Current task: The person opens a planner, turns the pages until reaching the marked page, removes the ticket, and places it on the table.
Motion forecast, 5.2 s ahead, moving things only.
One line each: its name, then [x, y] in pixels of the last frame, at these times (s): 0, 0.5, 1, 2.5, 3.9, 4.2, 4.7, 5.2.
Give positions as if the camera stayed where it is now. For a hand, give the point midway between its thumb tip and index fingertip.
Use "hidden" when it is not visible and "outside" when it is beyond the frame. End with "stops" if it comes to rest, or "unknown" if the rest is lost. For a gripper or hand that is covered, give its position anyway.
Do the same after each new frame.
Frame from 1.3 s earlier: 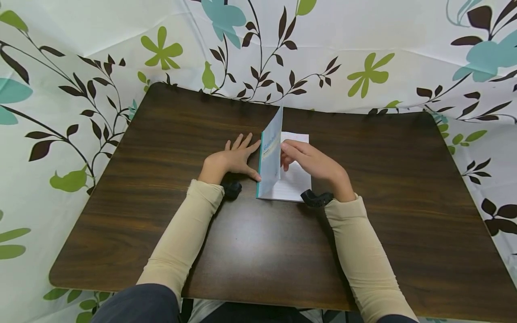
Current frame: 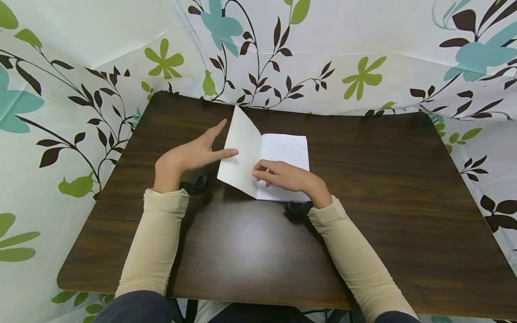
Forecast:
left hand: [226, 132] [208, 144] [210, 156] stops
right hand: [251, 176] [267, 173] [292, 158] [299, 158] [285, 140] [279, 142] [262, 142] [248, 147]

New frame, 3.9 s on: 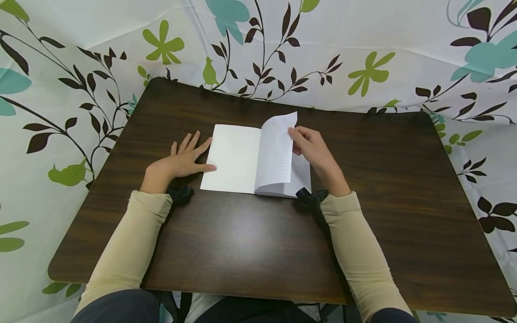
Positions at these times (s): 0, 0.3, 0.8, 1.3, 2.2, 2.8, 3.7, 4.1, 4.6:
right hand: [289, 135] [283, 137] [266, 136] [250, 141] [225, 149] [219, 149] [238, 146] [261, 150] [287, 146]

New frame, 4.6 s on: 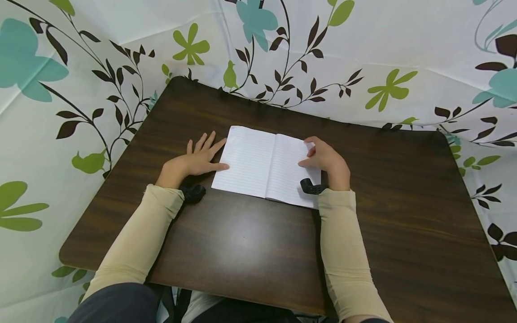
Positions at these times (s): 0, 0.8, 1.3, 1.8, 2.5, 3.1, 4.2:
right hand: [302, 153] [312, 156] [312, 156] [310, 153] [308, 145] [297, 130] [264, 136]

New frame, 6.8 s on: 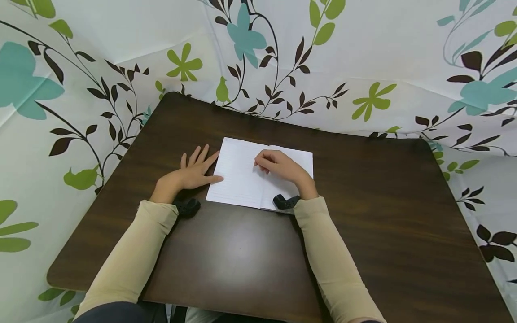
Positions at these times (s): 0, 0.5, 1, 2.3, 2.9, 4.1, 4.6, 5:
right hand: [253, 164] [280, 169] [299, 161] [304, 163] [309, 163] [291, 139] [276, 139] [260, 144]

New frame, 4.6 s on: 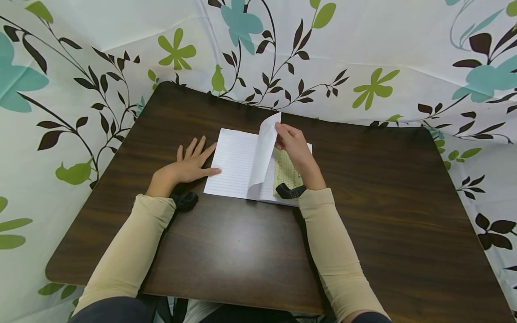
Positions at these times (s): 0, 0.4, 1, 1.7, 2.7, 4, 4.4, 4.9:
right hand: [275, 130] [258, 136] [244, 144] [241, 145] [242, 143] [301, 163] [301, 174] [303, 175]

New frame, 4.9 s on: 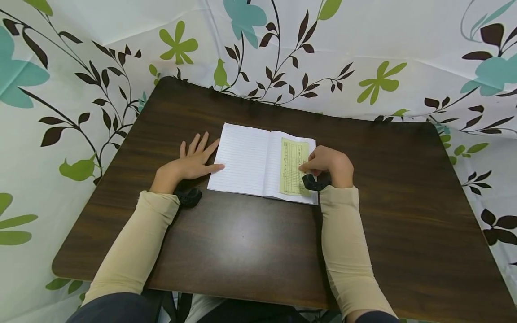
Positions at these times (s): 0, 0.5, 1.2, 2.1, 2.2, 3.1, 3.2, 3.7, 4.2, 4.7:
yellow-green paper ticket: [295, 167] [299, 167] [326, 163] [348, 174] [348, 173] [355, 172] stops
right hand: [307, 172] [309, 165] [338, 161] [362, 174] [363, 175] unknown

